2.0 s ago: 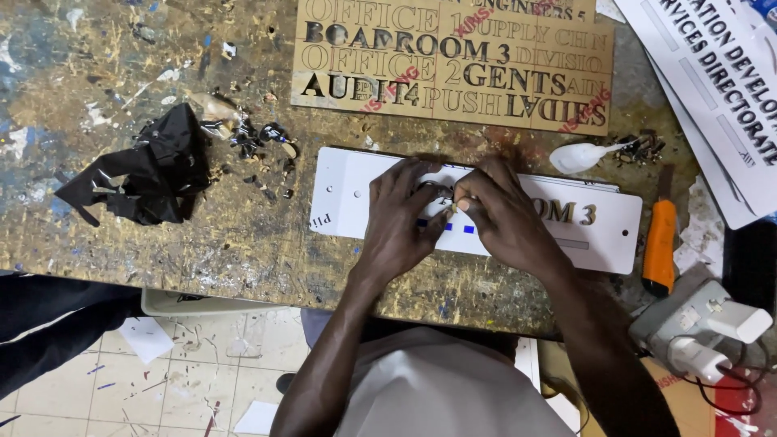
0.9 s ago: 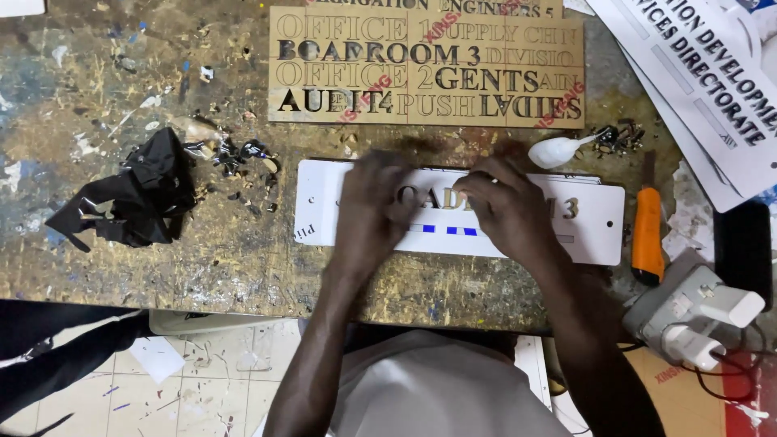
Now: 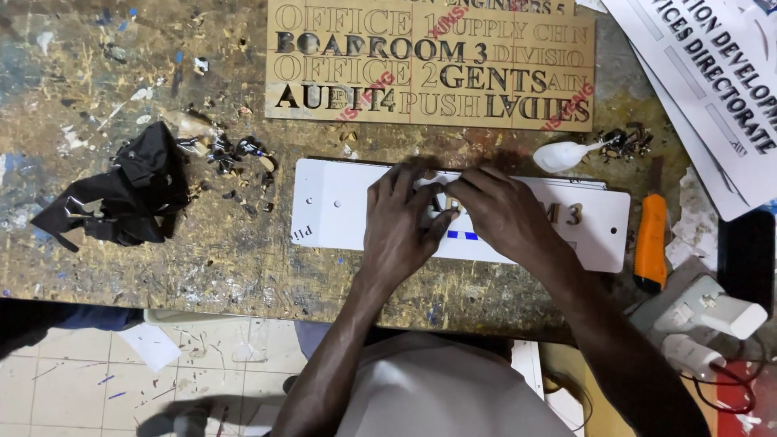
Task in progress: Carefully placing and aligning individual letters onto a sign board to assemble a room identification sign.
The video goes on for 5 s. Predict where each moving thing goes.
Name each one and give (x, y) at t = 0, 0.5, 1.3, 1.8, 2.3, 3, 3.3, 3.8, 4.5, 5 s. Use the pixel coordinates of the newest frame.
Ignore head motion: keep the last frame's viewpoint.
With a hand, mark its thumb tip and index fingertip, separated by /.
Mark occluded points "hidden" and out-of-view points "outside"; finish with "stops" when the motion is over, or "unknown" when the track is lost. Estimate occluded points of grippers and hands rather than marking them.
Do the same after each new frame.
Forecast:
left hand: (457, 215)/(443, 191) (455, 215)/(440, 190) (454, 216)/(440, 191) (453, 217)/(438, 190) (450, 218)/(441, 197) (371, 156)/(367, 151) (373, 165)/(381, 161) (411, 175)/(418, 171) (406, 176)/(416, 170) (407, 170)/(415, 164)
right hand: (463, 199)/(447, 192) (466, 202)/(448, 196) (464, 196)/(446, 194) (463, 191)/(450, 194) (472, 202)/(449, 200) (466, 214)/(466, 210) (463, 209)/(462, 215) (468, 186)/(464, 190) (427, 171)/(418, 171) (420, 179)/(411, 183)

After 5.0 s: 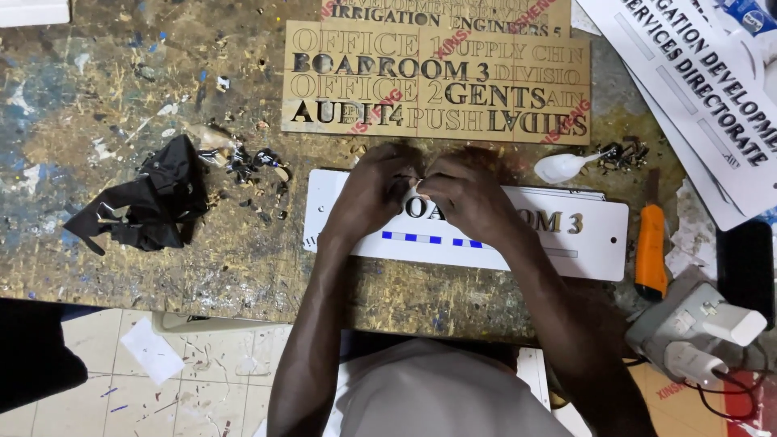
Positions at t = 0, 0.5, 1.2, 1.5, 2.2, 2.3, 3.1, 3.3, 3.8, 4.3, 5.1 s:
left hand: (416, 180)/(424, 174) (395, 170)/(408, 157) (457, 211)/(462, 200) (452, 203)/(463, 196) (443, 206)/(453, 201) (442, 204)/(454, 200) (453, 178)/(455, 176) (467, 191)/(466, 180) (463, 201)/(457, 190) (461, 182)/(452, 183) (460, 183)/(453, 182)
right hand: (428, 188)/(420, 192) (427, 172)/(419, 170) (490, 198)/(477, 196) (467, 196)/(466, 196) (457, 196)/(462, 194) (456, 193)/(462, 191) (481, 182)/(485, 183) (478, 179)/(488, 182) (488, 178)/(480, 178) (485, 203)/(480, 206) (488, 207)/(473, 204)

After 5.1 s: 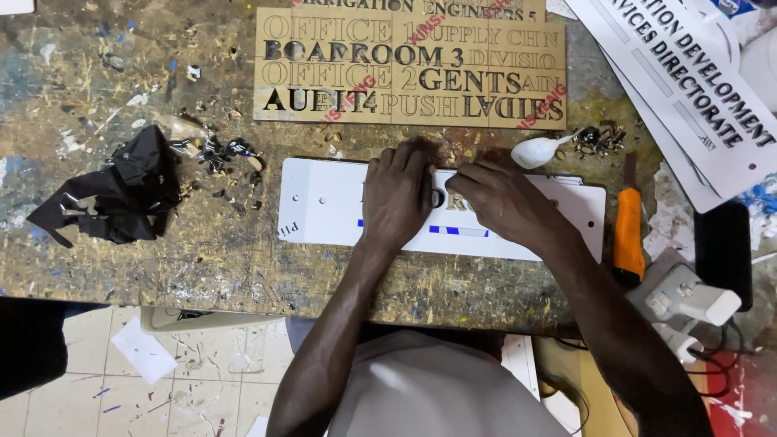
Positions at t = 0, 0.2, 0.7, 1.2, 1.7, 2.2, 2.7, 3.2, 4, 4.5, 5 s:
left hand: (434, 168)/(428, 167) (433, 167)/(428, 167) (435, 169)/(431, 163) (436, 169)/(431, 166) (436, 168)/(431, 165) (437, 169)/(430, 166) (435, 169)/(429, 166) (436, 169)/(431, 165) (449, 209)/(452, 196) (449, 217)/(456, 208) (395, 147)/(398, 141)
right hand: (465, 193)/(450, 190) (465, 191)/(450, 186) (469, 194)/(454, 194) (470, 193)/(456, 193) (467, 188)/(451, 192) (470, 192)/(444, 179) (478, 200)/(450, 181) (477, 199)/(469, 190) (473, 209)/(474, 210) (482, 207)/(474, 204) (482, 204)/(472, 199)

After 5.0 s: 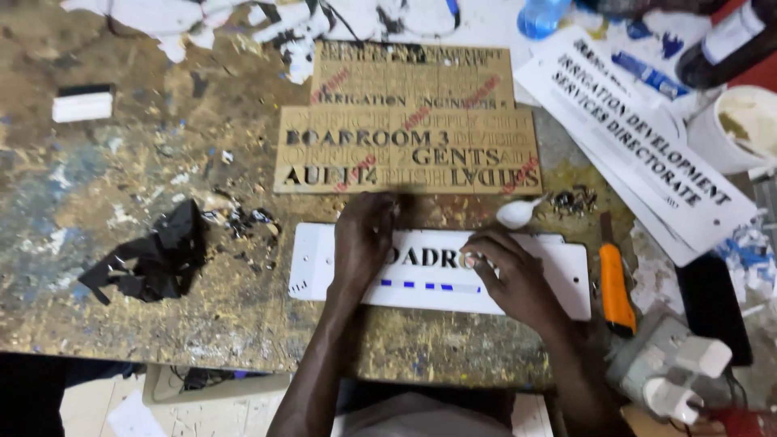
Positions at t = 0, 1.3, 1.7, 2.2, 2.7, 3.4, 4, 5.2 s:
left hand: (392, 211)/(394, 206) (468, 269)/(462, 253) (469, 272)/(460, 254) (467, 273)/(461, 254) (468, 272)/(461, 254) (468, 274)/(462, 256) (477, 274)/(473, 261) (470, 271)/(470, 267)
right hand: (469, 258)/(461, 254) (475, 250)/(473, 242) (468, 251)/(472, 243) (486, 254)/(479, 250) (491, 258)/(477, 256) (486, 254)/(478, 253) (484, 261)/(483, 265) (489, 264)/(483, 264)

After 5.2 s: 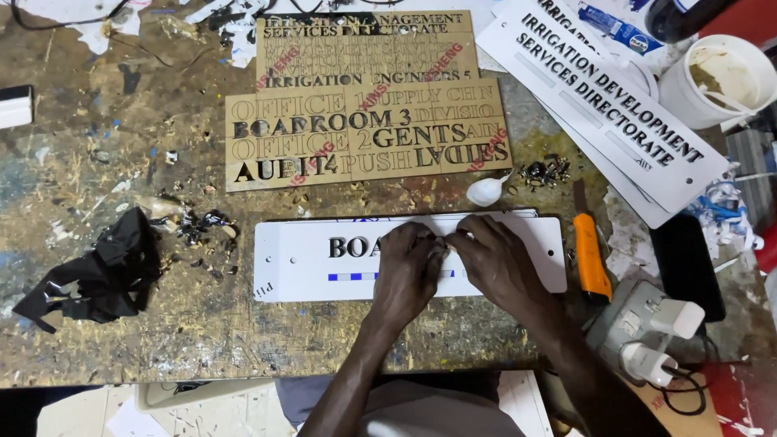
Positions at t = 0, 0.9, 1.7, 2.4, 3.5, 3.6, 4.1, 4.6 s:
tan backing paper of letter O: (443, 244) (446, 246) (442, 246) (432, 243) (429, 214) (408, 201) hidden hidden
left hand: (439, 256)/(439, 252) (443, 252)/(439, 246) (435, 254)/(439, 247) (424, 246)/(435, 245) (415, 216)/(420, 212) (388, 211)/(396, 203) (411, 226)/(411, 216) (412, 232)/(412, 221)
right hand: (458, 247)/(452, 248) (455, 249)/(453, 250) (448, 250)/(447, 248) (436, 248)/(438, 247) (442, 221)/(441, 216) (421, 210)/(411, 207) (441, 229)/(430, 223) (447, 227)/(441, 217)

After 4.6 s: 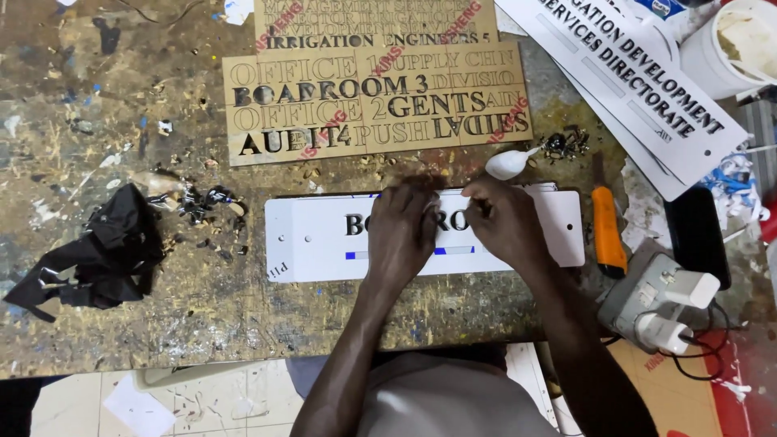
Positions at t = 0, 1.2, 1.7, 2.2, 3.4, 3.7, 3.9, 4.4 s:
left hand: (436, 211)/(436, 199) (449, 186)/(452, 179) (405, 174)/(409, 181) (471, 231)/(472, 214) (472, 229)/(470, 213) (472, 230)/(471, 213) (478, 235)/(479, 213) (479, 217)/(479, 211)
right hand: (471, 205)/(465, 195) (488, 213)/(478, 202) (493, 213)/(486, 212) (492, 228)/(486, 226) (498, 236)/(489, 224) (494, 229)/(491, 228) (502, 223)/(499, 222) (512, 212)/(501, 199)

